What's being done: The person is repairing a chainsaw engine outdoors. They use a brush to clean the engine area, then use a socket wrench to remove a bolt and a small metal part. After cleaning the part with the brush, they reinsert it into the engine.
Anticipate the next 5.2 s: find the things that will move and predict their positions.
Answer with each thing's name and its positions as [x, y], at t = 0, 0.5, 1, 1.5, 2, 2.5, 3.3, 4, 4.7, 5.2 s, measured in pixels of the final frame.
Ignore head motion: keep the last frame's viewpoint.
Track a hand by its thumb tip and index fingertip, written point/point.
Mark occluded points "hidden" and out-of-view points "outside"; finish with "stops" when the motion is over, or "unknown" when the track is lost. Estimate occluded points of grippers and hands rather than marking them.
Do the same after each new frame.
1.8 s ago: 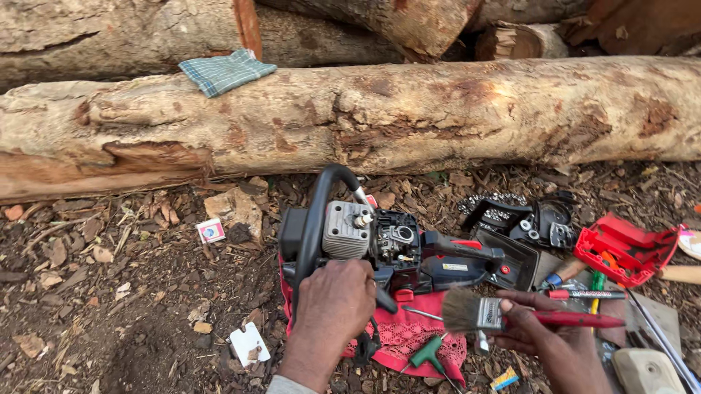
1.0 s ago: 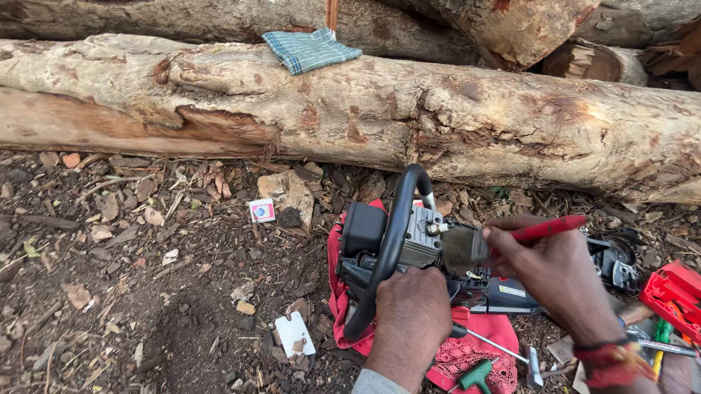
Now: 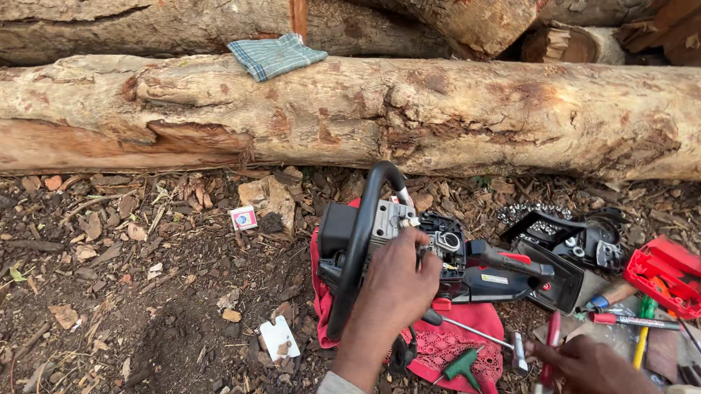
red-handled paintbrush: [547, 374] [527, 362] stops
small black engine part: hidden [453, 263] [465, 288] [466, 288] [473, 293] [461, 284] [462, 288] [457, 284] hidden hidden
left hand: [433, 261]/[422, 249] [444, 249]/[446, 241] [458, 302]/[481, 274] [464, 297]/[469, 275] [464, 307]/[476, 278] [448, 271]/[456, 273] [449, 276]/[452, 272] [457, 280]/[457, 273] [439, 267]/[431, 246] [437, 286]/[409, 263]
right hand: [540, 335]/[554, 351] [407, 370]/[407, 323] [464, 323]/[477, 295] [479, 319]/[484, 293] [482, 318]/[489, 298] [476, 318]/[477, 290] [477, 316]/[475, 292] [470, 315]/[466, 294] [479, 296]/[475, 293] [442, 289]/[452, 285]

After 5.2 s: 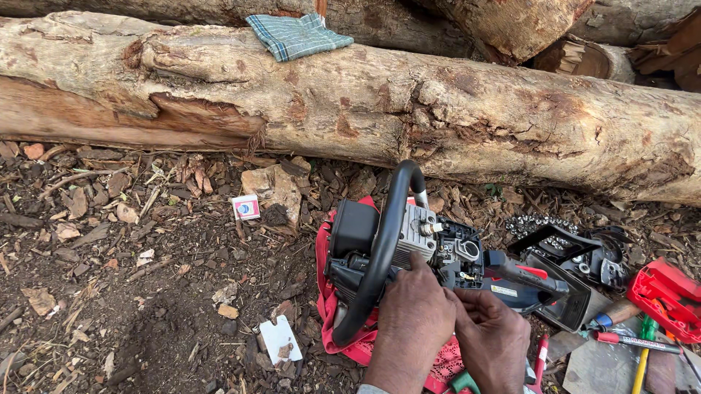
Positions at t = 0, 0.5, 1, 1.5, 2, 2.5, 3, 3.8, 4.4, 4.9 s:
small black engine part: hidden hidden hidden hidden hidden [443, 273] [441, 270] [438, 270] [432, 273] [428, 278]
left hand: [445, 294]/[416, 267] [446, 291]/[414, 264] [438, 290]/[415, 264] [443, 293]/[427, 282] [441, 274]/[425, 279] [437, 294]/[423, 281] [440, 290]/[426, 289] [438, 287]/[427, 286] [426, 288]/[417, 281] [421, 285]/[412, 283]
right hand: [448, 297]/[458, 293] [447, 297]/[457, 295] [442, 300]/[451, 296] [440, 302]/[449, 294] [441, 294]/[447, 287] [454, 282]/[459, 267] [457, 270]/[457, 255] [472, 277]/[474, 257] [494, 316]/[490, 295] [452, 328]/[446, 304]

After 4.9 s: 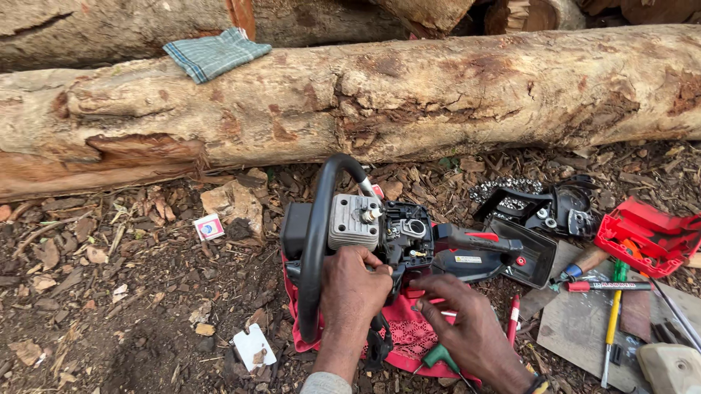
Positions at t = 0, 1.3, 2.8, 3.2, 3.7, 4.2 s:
black and red chainsaw body: [389, 243] [388, 252] [383, 262] stops
small black engine part: [393, 260] [384, 266] [370, 272] stops
left hand: [387, 269]/[379, 269] [383, 280]/[370, 274] [364, 284]/[357, 272] [369, 281]/[358, 266] [359, 284]/[358, 268] [363, 285]/[353, 266]
right hand: [423, 305]/[415, 283] [454, 289]/[475, 258] [444, 327]/[452, 288] [451, 330]/[451, 276] [484, 306]/[481, 264] [453, 320]/[470, 275]

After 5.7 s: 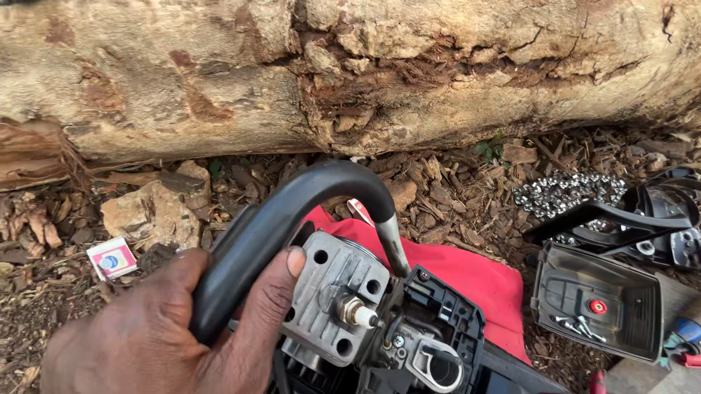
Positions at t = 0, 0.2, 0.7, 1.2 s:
black and red chainsaw body: [389, 356] [393, 341] [390, 309] [351, 338]
left hand: [273, 265]/[246, 283] [286, 256]/[247, 274] [314, 214]/[278, 239] [293, 194]/[240, 208]
right hand: [507, 391]/[521, 375] outside/[521, 374] [502, 381]/[510, 345] [558, 370]/[516, 343]

